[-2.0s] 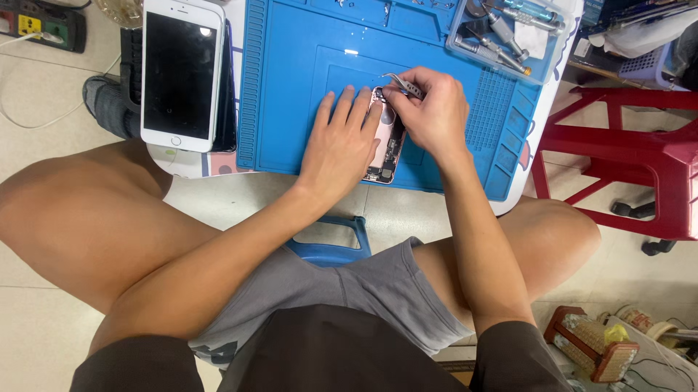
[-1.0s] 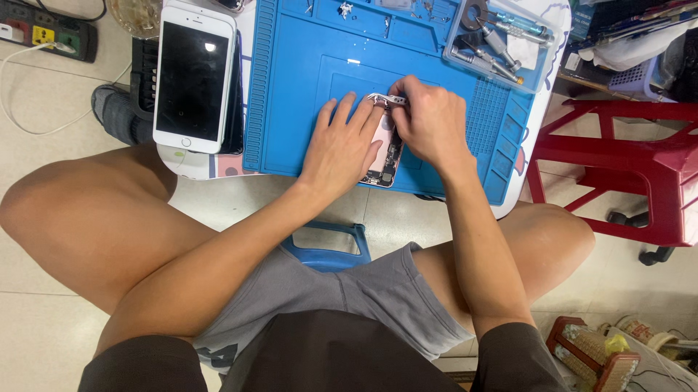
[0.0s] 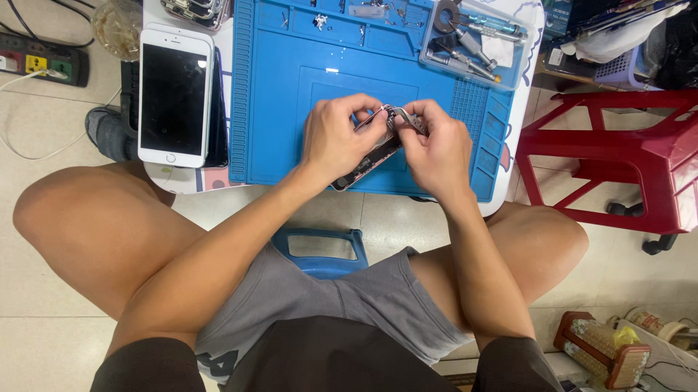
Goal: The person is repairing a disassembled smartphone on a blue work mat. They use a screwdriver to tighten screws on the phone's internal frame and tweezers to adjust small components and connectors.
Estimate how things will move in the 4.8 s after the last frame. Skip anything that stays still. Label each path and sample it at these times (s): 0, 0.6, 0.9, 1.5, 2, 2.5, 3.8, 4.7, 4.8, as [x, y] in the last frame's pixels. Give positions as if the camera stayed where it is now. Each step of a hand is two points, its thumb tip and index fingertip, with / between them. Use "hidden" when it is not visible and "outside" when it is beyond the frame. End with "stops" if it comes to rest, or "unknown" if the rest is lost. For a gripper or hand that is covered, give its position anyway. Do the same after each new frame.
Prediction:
opened rose-gold phone chassis: [369, 150] [351, 169] [393, 71] [343, 90] [316, 91] [307, 85] [326, 141] [327, 139] [327, 135]
curved metal tweezers: [409, 119] [402, 128] [457, 103] [373, 132] [367, 132] [365, 135] [400, 111] [418, 100] [417, 99]
left hand: [383, 111]/[382, 112] [373, 138]/[375, 117] [342, 102]/[282, 42] [340, 120]/[331, 122] [327, 123]/[319, 126] [337, 124]/[323, 120] [342, 176]/[343, 121] [345, 166]/[345, 116] [348, 162]/[345, 112]
right hand: [401, 121]/[402, 121] [387, 143]/[382, 150] [433, 111]/[435, 116] [352, 128]/[347, 136] [348, 130]/[343, 136] [347, 133]/[343, 142] [393, 119]/[400, 76] [404, 91]/[396, 84] [400, 92]/[395, 86]

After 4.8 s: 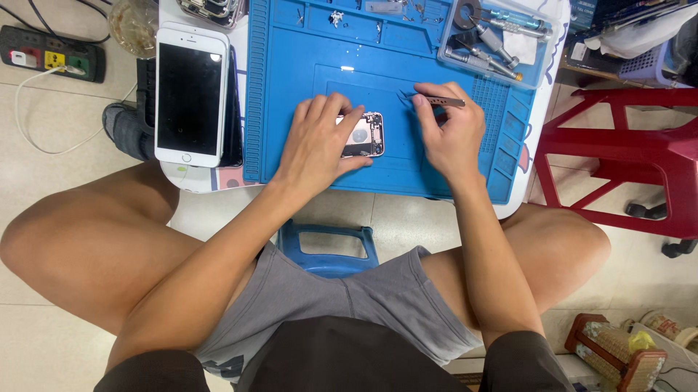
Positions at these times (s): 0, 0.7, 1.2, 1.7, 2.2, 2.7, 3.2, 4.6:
curved metal tweezers: [438, 100] [394, 58] [388, 61] [391, 69] [432, 112] [471, 115] [447, 111] [447, 111]
silver precision screwdriver: [493, 42] [493, 42] [493, 42] [493, 42] [493, 42] [493, 42] [493, 42] [494, 126]
tiny screw: hidden hidden [358, 50] [358, 56] [388, 97] hidden hidden hidden
left hand: [364, 162]/[362, 112] [375, 154]/[375, 113] [372, 154]/[374, 112] [367, 107]/[366, 97] [385, 96]/[386, 91] [391, 90]/[388, 84] [408, 123]/[404, 112] [407, 125]/[407, 116]
right hand: [420, 92]/[414, 85] [379, 56]/[375, 50] [376, 57]/[372, 52] [381, 65]/[377, 58] [404, 105]/[404, 99] [455, 101]/[449, 92] [488, 90]/[464, 83] [477, 128]/[479, 123]

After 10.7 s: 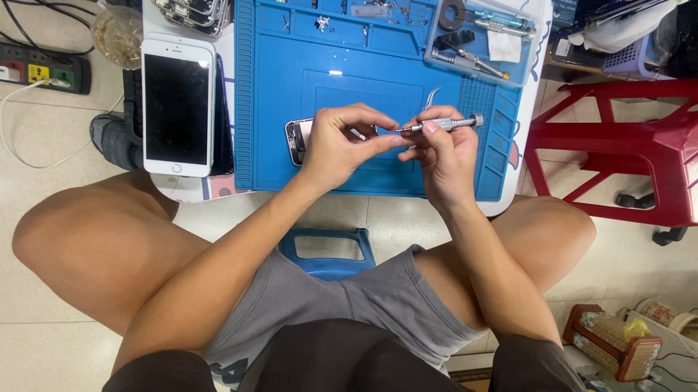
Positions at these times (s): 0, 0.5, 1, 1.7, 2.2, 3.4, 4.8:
silver precision screwdriver: [440, 124] [434, 105] [414, 102] [405, 105] [403, 106] [397, 116] [399, 104]
tiny screw: [396, 131] [389, 112] [374, 119] hidden hidden hidden hidden
left hand: [401, 141]/[397, 123] [358, 130]/[361, 123] [353, 127]/[360, 127] [357, 125]/[364, 124] [356, 126]/[362, 126] [347, 128]/[359, 122] [354, 131]/[357, 120]
right hand: [429, 122]/[423, 118] [410, 101]/[412, 100] [390, 102]/[399, 104] [378, 106]/[388, 107] [377, 108]/[385, 106] [389, 102]/[386, 105] [381, 100]/[377, 96]

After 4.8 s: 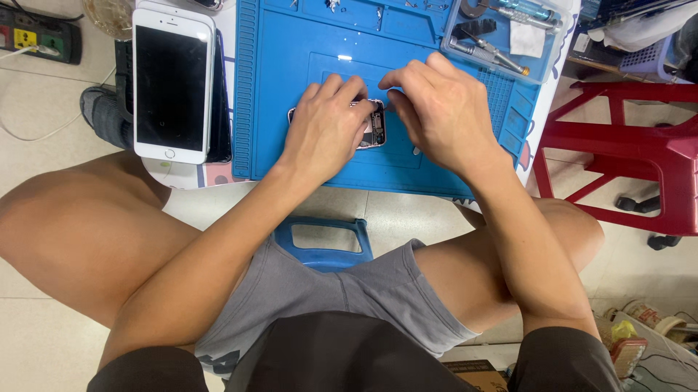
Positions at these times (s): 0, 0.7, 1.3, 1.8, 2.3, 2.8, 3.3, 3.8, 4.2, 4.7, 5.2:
opened rose-gold phone chassis: [337, 126] [336, 126] [339, 126] [341, 126] [352, 135] [365, 136] stops
curved metal tweezers: [419, 144] [419, 144] [419, 144] [434, 120] [462, 121] [466, 121] hidden hidden hidden hidden hidden
silver precision screwdriver: [414, 96] [447, 93] [475, 94] [453, 105] [474, 111] [482, 108] [467, 112] [463, 113] stops
left hand: [363, 121]/[367, 109] [362, 120]/[375, 106] [362, 118]/[373, 108] [357, 116]/[356, 101] [355, 112]/[355, 111] [361, 39]/[357, 38] [330, 42]/[343, 46] [344, 36]/[342, 42] [356, 36]/[350, 45] [341, 39]/[348, 41] [385, 57]/[383, 60]
right hand: [395, 89]/[391, 85] [428, 86]/[442, 58] [481, 82]/[473, 91] [427, 111]/[454, 113] [459, 119]/[474, 131] [469, 102]/[480, 131] [451, 100]/[451, 114] [443, 103]/[446, 109] [443, 104]/[447, 112] [443, 106]/[446, 111] [439, 108]/[439, 114]

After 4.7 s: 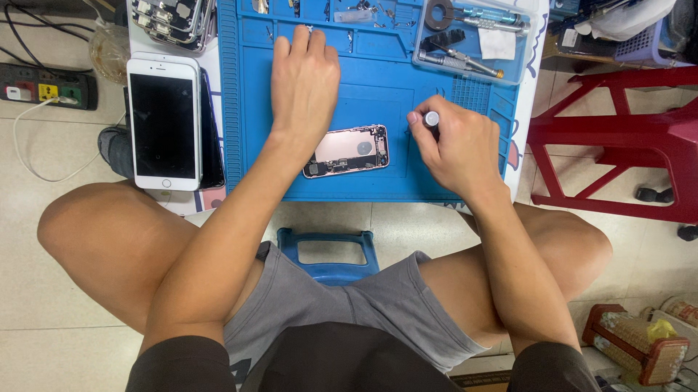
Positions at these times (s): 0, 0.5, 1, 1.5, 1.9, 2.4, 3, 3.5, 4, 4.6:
silver precision screwdriver: [431, 122] [428, 121] [442, 114] [427, 126] [431, 124] [426, 114] [426, 108] [424, 109] [426, 108] [413, 113]
left hand: [315, 63]/[321, 65] [350, 76]/[348, 79] [358, 119]/[369, 123] [366, 128]/[377, 130] [370, 126]/[381, 129] [375, 130]/[374, 120] [376, 125]/[371, 117] [376, 125]/[376, 124] [362, 141]/[362, 114] [362, 151]/[365, 137]
right hand: [412, 115]/[418, 120] [408, 118]/[411, 123] [425, 112]/[418, 103] [406, 124]/[403, 116] [409, 122]/[405, 115] [409, 111]/[402, 109] [421, 105]/[410, 105] [421, 106]/[410, 104] [414, 104]/[408, 104] [395, 119]/[393, 121]

